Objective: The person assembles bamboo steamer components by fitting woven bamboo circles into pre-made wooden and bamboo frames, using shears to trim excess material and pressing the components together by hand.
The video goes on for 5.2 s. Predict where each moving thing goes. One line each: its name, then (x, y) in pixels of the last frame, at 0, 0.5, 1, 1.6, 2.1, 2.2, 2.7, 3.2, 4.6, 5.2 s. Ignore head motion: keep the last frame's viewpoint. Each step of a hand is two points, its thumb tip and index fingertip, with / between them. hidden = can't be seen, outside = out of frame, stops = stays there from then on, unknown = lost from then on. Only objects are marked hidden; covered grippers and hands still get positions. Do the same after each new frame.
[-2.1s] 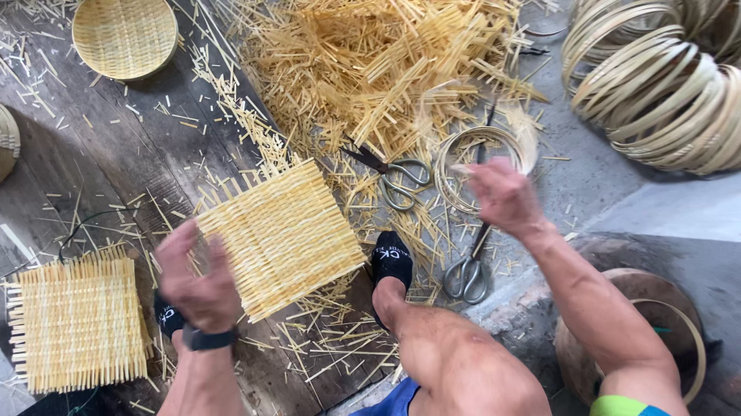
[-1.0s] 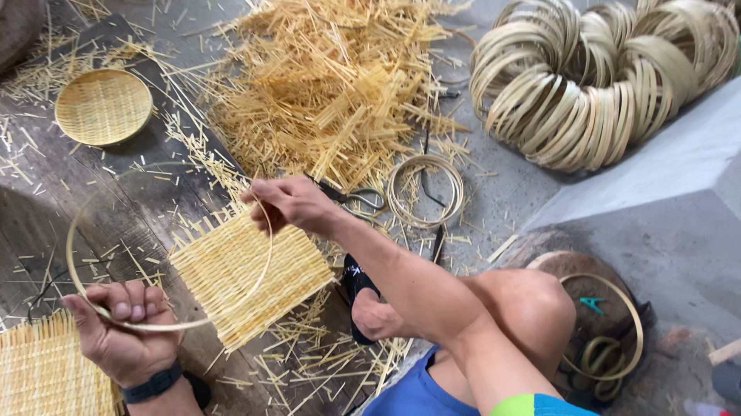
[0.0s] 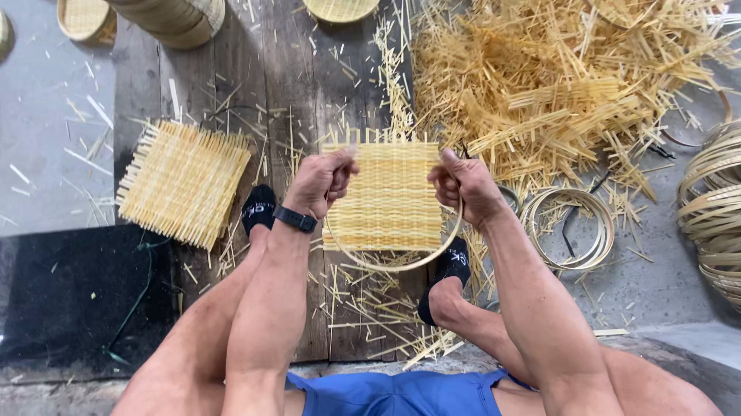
woven bamboo mat: (382, 194) (382, 194) (382, 194) (382, 194) (382, 194) (382, 194) (382, 194) (411, 178) (400, 161) (394, 185)
thin bamboo hoop: (391, 206) (388, 182) (381, 195) (384, 191) (390, 200) (389, 197) (390, 200) (403, 192) (396, 179) (391, 191)
left hand: (349, 149)/(351, 169) (318, 155)/(328, 170) (336, 195)/(332, 184) (341, 193)/(336, 190) (350, 195)/(344, 192) (350, 194)/(344, 191) (347, 191)/(341, 189) (394, 151)/(396, 146) (391, 139)/(391, 137) (392, 144)/(388, 147)
right hand: (449, 150)/(441, 183) (448, 154)/(438, 162) (424, 191)/(430, 184) (429, 186)/(433, 183) (435, 187)/(437, 186) (432, 188)/(438, 185) (434, 190)/(440, 185) (374, 230)/(374, 199) (370, 216)/(363, 185) (404, 142)/(404, 148)

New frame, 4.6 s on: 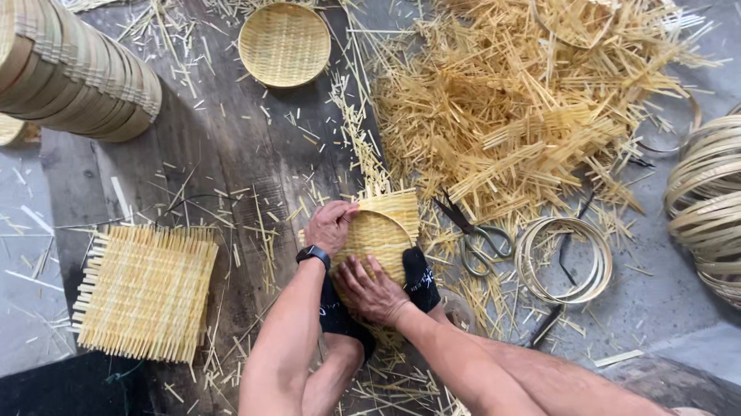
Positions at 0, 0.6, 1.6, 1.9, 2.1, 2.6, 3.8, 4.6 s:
woven bamboo mat: (370, 243) (368, 269) (353, 275) (339, 290) (351, 283) (354, 272) (360, 287) (361, 294)
round wooden mold with block base: hidden hidden (361, 277) (343, 290) (354, 284) (357, 273) (363, 285) (368, 294)
large black-bladed shears: (470, 232) (470, 232) (470, 232) (455, 242) (461, 237) (470, 264) (415, 273) (412, 263)
left hand: (357, 213)/(357, 209) (359, 216)/(357, 217) (358, 315)/(364, 312) (337, 341)/(341, 330) (357, 313)/(334, 292) (385, 293)/(352, 253) (378, 319)/(355, 264) (366, 328)/(373, 271)
right hand: (350, 302)/(336, 273) (372, 215)/(373, 219) (490, 264)/(488, 261) (472, 266)/(482, 245) (471, 265)/(485, 240) (460, 288)/(470, 279) (422, 289)/(441, 273) (420, 273)/(436, 257)

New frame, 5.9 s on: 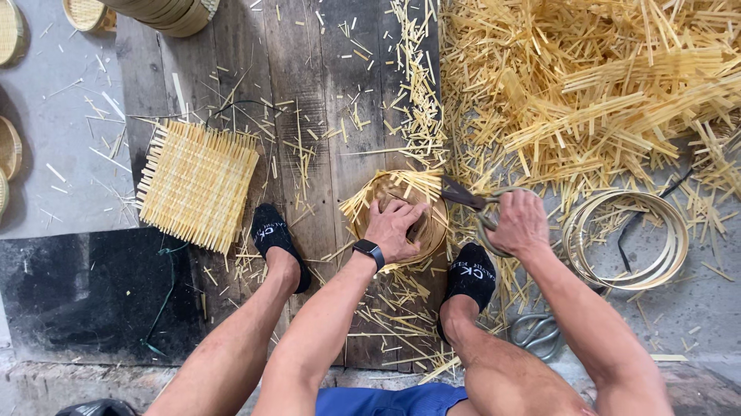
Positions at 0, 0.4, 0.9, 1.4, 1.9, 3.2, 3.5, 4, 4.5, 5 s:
woven bamboo mat: (398, 217) (403, 214) (403, 217) (402, 221) (398, 218) (395, 229) (391, 232) (393, 233) (405, 237) (402, 232)
round wooden mold with block base: (402, 218) (406, 214) (407, 215) (405, 221) (399, 218) (396, 229) (393, 232) (393, 234) (404, 239) (404, 233)
large black-bladed shears: (480, 205) (476, 200) (475, 201) (467, 197) (473, 206) (470, 210) (459, 207) (522, 183) stops
left hand: (416, 245)/(426, 202) (423, 245)/(423, 208) (428, 237)/(400, 189) (419, 250)/(413, 195) (434, 222)/(391, 187) (414, 253)/(421, 239) (411, 256)/(421, 245) (379, 180)/(377, 178) (410, 189)/(402, 191) (360, 227)/(355, 225)
right hand: (477, 217)/(508, 202) (494, 208)/(504, 203) (485, 212)/(500, 199) (479, 211)/(505, 200) (484, 212)/(502, 201) (477, 216)/(495, 205) (467, 207)/(484, 199) (501, 218)/(526, 204) (444, 226)/(450, 227) (469, 216)/(470, 214)

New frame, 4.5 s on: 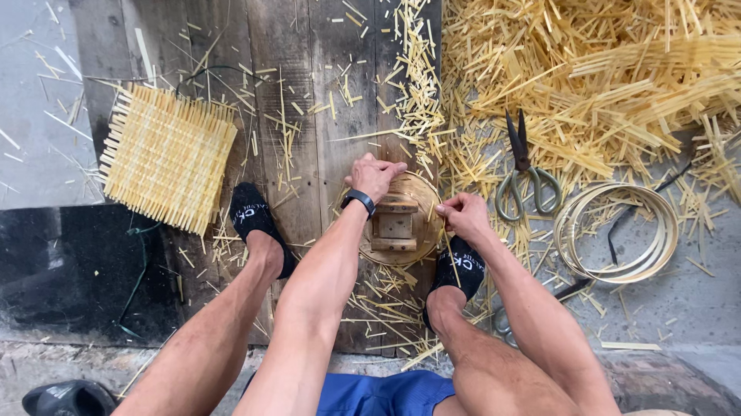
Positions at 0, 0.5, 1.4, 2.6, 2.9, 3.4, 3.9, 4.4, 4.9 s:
woven bamboo mat: (397, 217) (393, 213) (387, 187) (329, 122) outside stops
thin bamboo hoop: (397, 217) (393, 213) (387, 187) (329, 122) outside stops
round wooden mold with block base: (396, 220) (395, 213) (388, 185) (453, 218) (415, 225) (365, 215) (360, 215) (362, 228) (362, 228)
woven bamboo mat: (169, 157) (169, 157) (169, 157) (169, 157) (169, 157) (169, 157) (172, 149) (172, 152) (173, 141)
left hand: (405, 167)/(395, 168) (349, 205)/(344, 202) (370, 220)/(373, 218) (300, 164)/(305, 166) (381, 181)/(382, 178) (252, 175)/(229, 159) (221, 205)/(187, 189) (214, 212)/(184, 198) (221, 197)/(186, 184)
right hand: (438, 207)/(444, 208) (466, 198)/(466, 196) (425, 213)/(424, 213) (486, 221)/(481, 203) (460, 219)/(449, 200) (430, 217)/(427, 200) (437, 220)/(429, 211) (448, 233)/(435, 232) (449, 231)/(438, 231)

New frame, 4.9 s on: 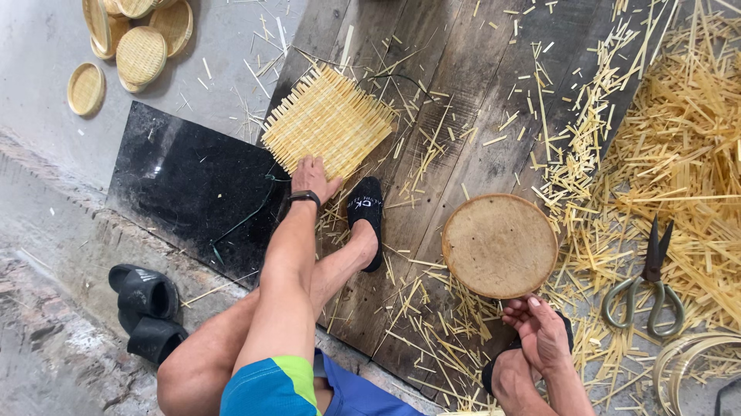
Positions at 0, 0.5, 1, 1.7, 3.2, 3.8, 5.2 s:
woven bamboo mat: (328, 124) (322, 122) (481, 174) (503, 237) (515, 234) (540, 225) (540, 225)
thin bamboo hoop: hidden hidden hidden hidden outside outside (587, 287)
left hand: (338, 183)/(317, 160) (310, 150)/(313, 144) (437, 212)/(439, 212) (451, 227)/(446, 217) (486, 286)/(528, 252) (710, 391)/outside (532, 185)/(521, 212)
right hand: (534, 301)/(520, 298) (534, 301)/(522, 297) (585, 279)/(557, 269) (547, 266)/(553, 261) (734, 401)/(735, 398) outside outside/(698, 313)

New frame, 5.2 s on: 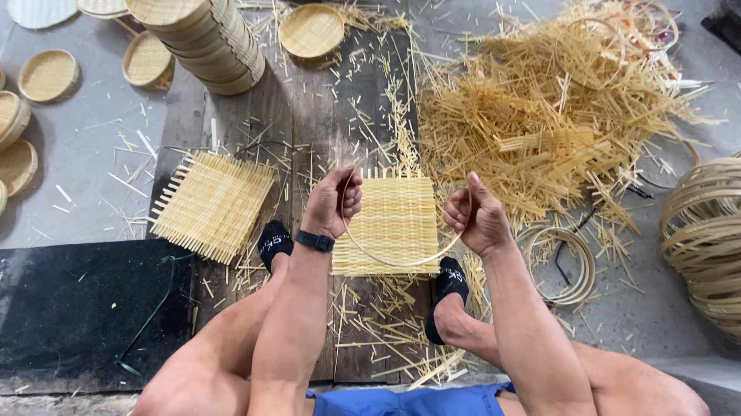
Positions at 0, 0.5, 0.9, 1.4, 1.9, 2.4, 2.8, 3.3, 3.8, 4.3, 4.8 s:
woven bamboo mat: (384, 223) (384, 223) (384, 223) (384, 223) (384, 223) (384, 223) (384, 223) (384, 223) (384, 223) (407, 224) (404, 218)
thin bamboo hoop: (406, 210) (404, 211) (406, 221) (387, 202) (379, 214) (379, 211) (391, 225) (390, 228) (397, 234) (403, 228) (402, 223)
left hand: (348, 163)/(350, 183) (340, 175)/(342, 194) (347, 185)/(347, 203) (332, 183)/(337, 198) (338, 216)/(334, 209) (337, 212)/(334, 209) (351, 222)/(346, 219) (352, 221)/(348, 214) (364, 214)/(358, 206) (400, 190)/(400, 187) (397, 183)/(396, 178)
right hand: (478, 173)/(457, 195) (475, 177)/(460, 197) (468, 175)/(451, 196) (435, 189)/(430, 202) (417, 210)/(422, 202) (420, 205)/(424, 203) (434, 218)/(434, 217) (433, 224)/(437, 222) (422, 237)/(431, 216) (385, 263)/(377, 233) (388, 253)/(377, 223)

